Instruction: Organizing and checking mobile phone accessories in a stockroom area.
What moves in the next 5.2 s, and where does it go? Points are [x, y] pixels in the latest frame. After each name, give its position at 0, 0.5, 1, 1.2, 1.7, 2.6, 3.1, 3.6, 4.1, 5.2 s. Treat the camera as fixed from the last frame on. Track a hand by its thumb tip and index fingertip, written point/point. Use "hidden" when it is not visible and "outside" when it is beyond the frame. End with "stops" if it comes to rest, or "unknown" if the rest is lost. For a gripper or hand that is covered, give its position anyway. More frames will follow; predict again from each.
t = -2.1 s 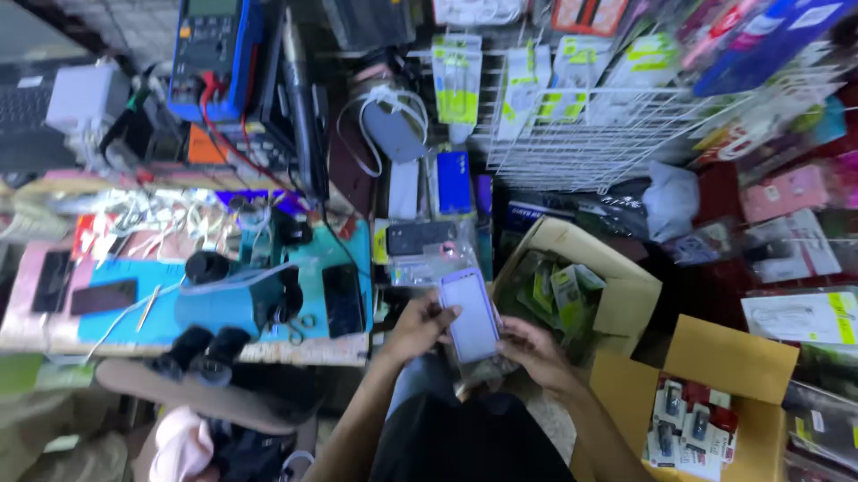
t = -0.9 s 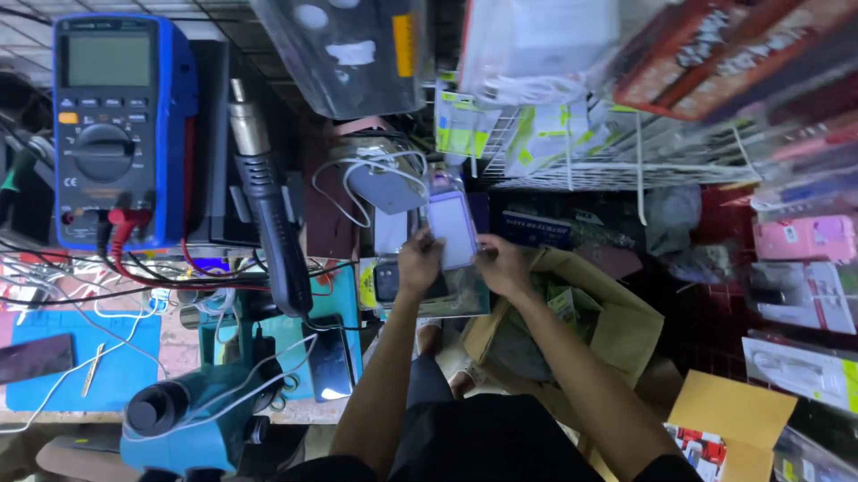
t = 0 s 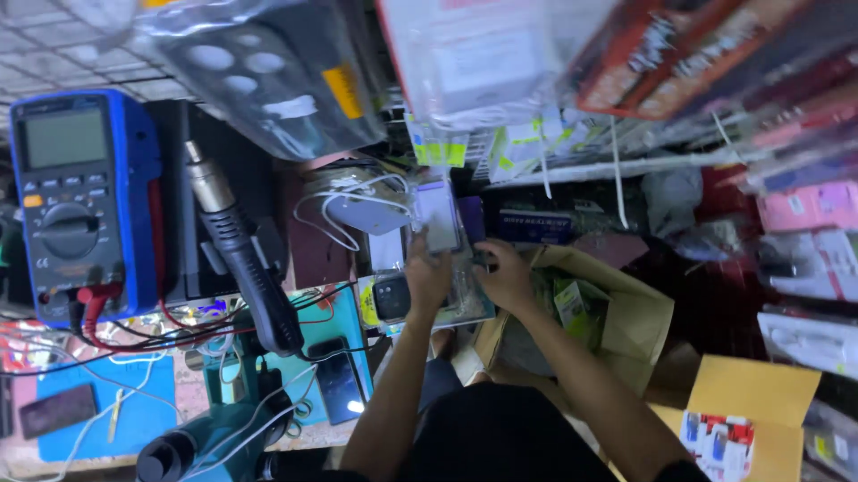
purple phone case in clear sleeve: [436, 216] [424, 244] stops
left hand: [444, 249]/[425, 227] [535, 337]/[534, 320] [570, 403]/[570, 395] [558, 386]/[553, 381] [550, 361]/[552, 357] [573, 331]/[571, 316] [577, 337]/[584, 330] [572, 378]/[579, 376] [570, 391]/[583, 389] [551, 396]/[561, 387]
right hand: [476, 267]/[479, 244] [549, 387]/[558, 366] [564, 406]/[566, 393] [558, 388]/[563, 381] [559, 373]/[574, 364] [573, 380]/[586, 375] [585, 380]/[583, 379] [575, 390]/[585, 378] [585, 382]/[581, 377] [587, 369]/[581, 371]

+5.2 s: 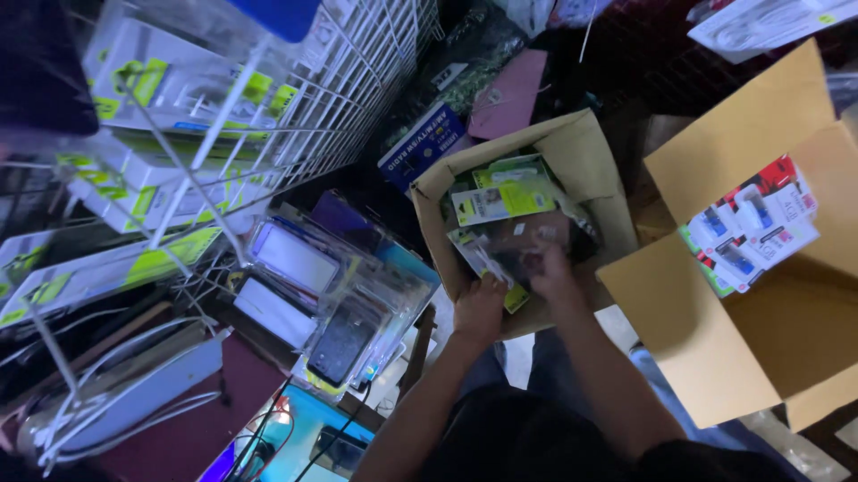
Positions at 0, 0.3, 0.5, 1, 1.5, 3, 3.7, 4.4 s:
brown phone case: [526, 237] [490, 271] [479, 313] [509, 364] [469, 467] outside hidden hidden
clear bag with teal header: [523, 237] [484, 267] [474, 304] [499, 353] [443, 456] outside hidden hidden
green and white accessory packet: [488, 268] [474, 251] stops
left hand: [498, 308]/[502, 291] [491, 324]/[496, 305] [451, 312]/[469, 302] [485, 367]/[487, 354] outside/[429, 437] outside unknown
right hand: [535, 233]/[532, 238] [494, 286]/[490, 272] [505, 335]/[493, 321] [581, 407]/[547, 372] outside outside outside outside

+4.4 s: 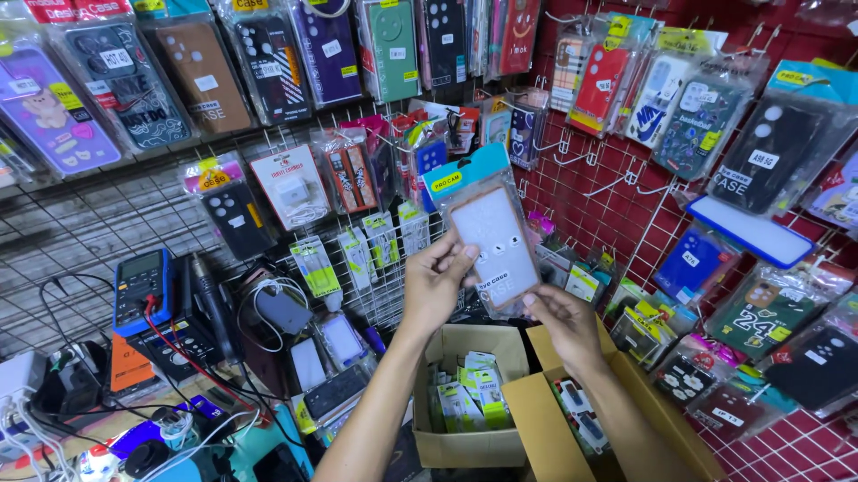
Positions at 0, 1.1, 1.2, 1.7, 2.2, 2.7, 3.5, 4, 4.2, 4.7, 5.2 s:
brown phone case: [493, 246] [511, 227] [517, 219] [503, 248] [502, 269] [511, 280] [537, 227] [531, 207] [532, 201] [515, 208] [505, 227]
clear bag with teal header: [485, 230] [497, 184] [508, 172] [490, 193] [491, 180] [436, 155] [473, 194] [485, 203] [488, 194] [478, 204] [467, 220]
left hand: [474, 249]/[471, 224] [454, 159]/[469, 159] [482, 175]/[491, 172] [463, 179]/[471, 174] [467, 176]/[473, 167] [417, 160]/[420, 150] [453, 200]/[458, 191] [471, 211]/[479, 199] [481, 212]/[490, 194] [491, 231]/[486, 201] [475, 241]/[474, 222]
right hand: [531, 301]/[527, 289] [540, 279]/[535, 281] [541, 273]/[534, 276] [519, 296]/[513, 284] [509, 302]/[529, 250] [532, 308]/[534, 263] [560, 242]/[549, 225] [547, 227]/[544, 206] [546, 221]/[545, 201] [526, 227]/[528, 209] [513, 251]/[518, 230]

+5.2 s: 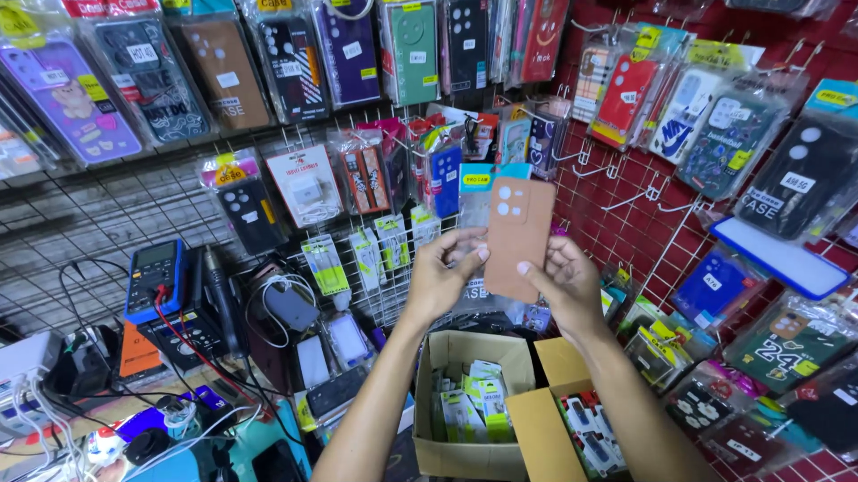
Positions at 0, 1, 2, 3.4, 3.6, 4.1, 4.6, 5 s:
brown phone case: [517, 240] [428, 295] [426, 362] [335, 339] [331, 337] [326, 331] [322, 353] [322, 353]
clear bag with teal header: [479, 230] [419, 285] [422, 364] [337, 343] [333, 340] [327, 334] [321, 353] [321, 353]
left hand: [486, 253]/[487, 233] [407, 331]/[403, 296] [418, 363]/[408, 346] [314, 318]/[300, 313] [316, 319]/[302, 312] [318, 318]/[303, 308] [330, 339]/[327, 328] [401, 328]/[397, 315]
right hand: [525, 265]/[531, 244] [400, 322]/[414, 314] [437, 362]/[438, 337] [337, 329]/[333, 319] [335, 335]/[327, 321] [326, 328]/[323, 310] [439, 355]/[439, 349] [468, 375]/[469, 372]

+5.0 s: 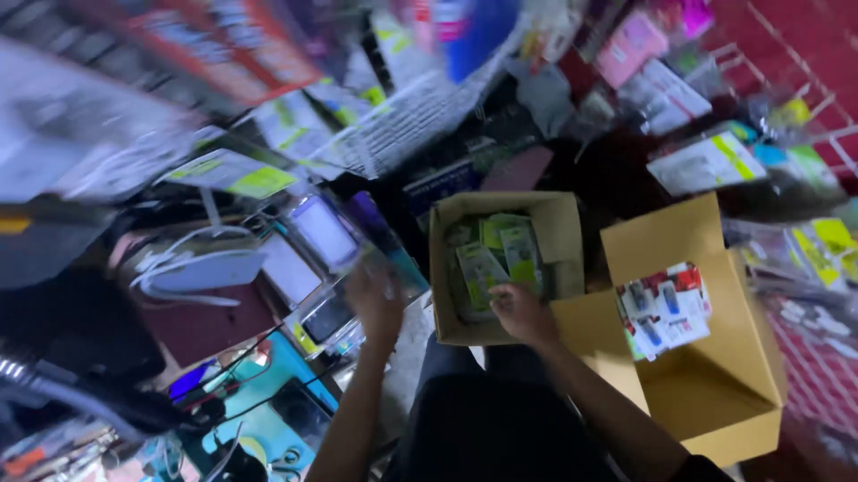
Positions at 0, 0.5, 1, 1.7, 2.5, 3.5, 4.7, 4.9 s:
multicolored Nike phone case: hidden hidden hidden hidden hidden [503, 273] [549, 411] [538, 431]
clear bag with yellow-green tag: hidden hidden hidden hidden hidden [502, 264] [535, 402] [524, 422]
green and white accessory packet: [519, 254] [519, 254] [547, 266] [551, 269] [542, 265] hidden hidden hidden
left hand: [395, 282]/[384, 266] [495, 316]/[494, 305] [509, 271]/[515, 261] [505, 291]/[511, 277] [498, 297]/[493, 298] [485, 271]/[490, 264] [545, 472]/[537, 452] outside/[524, 464]
right hand: [491, 303]/[491, 292] [496, 297]/[503, 284] [511, 267]/[515, 265] [526, 278]/[525, 277] [506, 284]/[509, 283] [505, 334]/[503, 324] [588, 434]/[579, 411] [586, 459]/[574, 434]

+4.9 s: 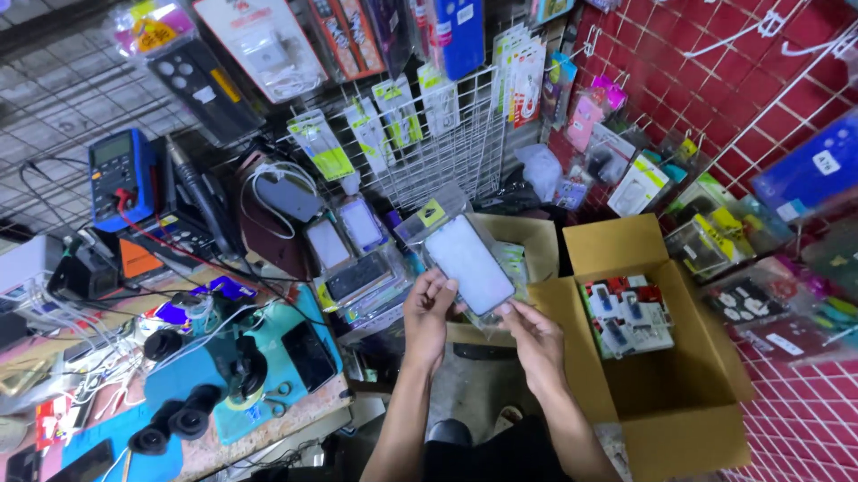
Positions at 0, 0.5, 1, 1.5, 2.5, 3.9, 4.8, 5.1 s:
multicolored Nike phone case: [468, 264] [442, 295] [456, 347] [473, 348] [540, 342] [514, 313] [506, 315] [506, 313]
clear bag with yellow-green tag: [459, 254] [431, 284] [437, 317] [428, 312] [476, 287] [412, 275] [415, 288] [418, 290]
left hand: [451, 282]/[452, 271] [419, 317]/[422, 306] [413, 341]/[424, 335] [428, 353]/[430, 340] [478, 325]/[481, 310] [400, 298]/[410, 294] [402, 309]/[411, 303] [405, 308]/[414, 304]
right hand: [506, 309]/[502, 299] [480, 336]/[476, 334] [483, 394]/[484, 386] [500, 388]/[502, 378] [537, 390]/[568, 367] [520, 345]/[525, 326] [511, 349]/[521, 315] [513, 348]/[525, 315]

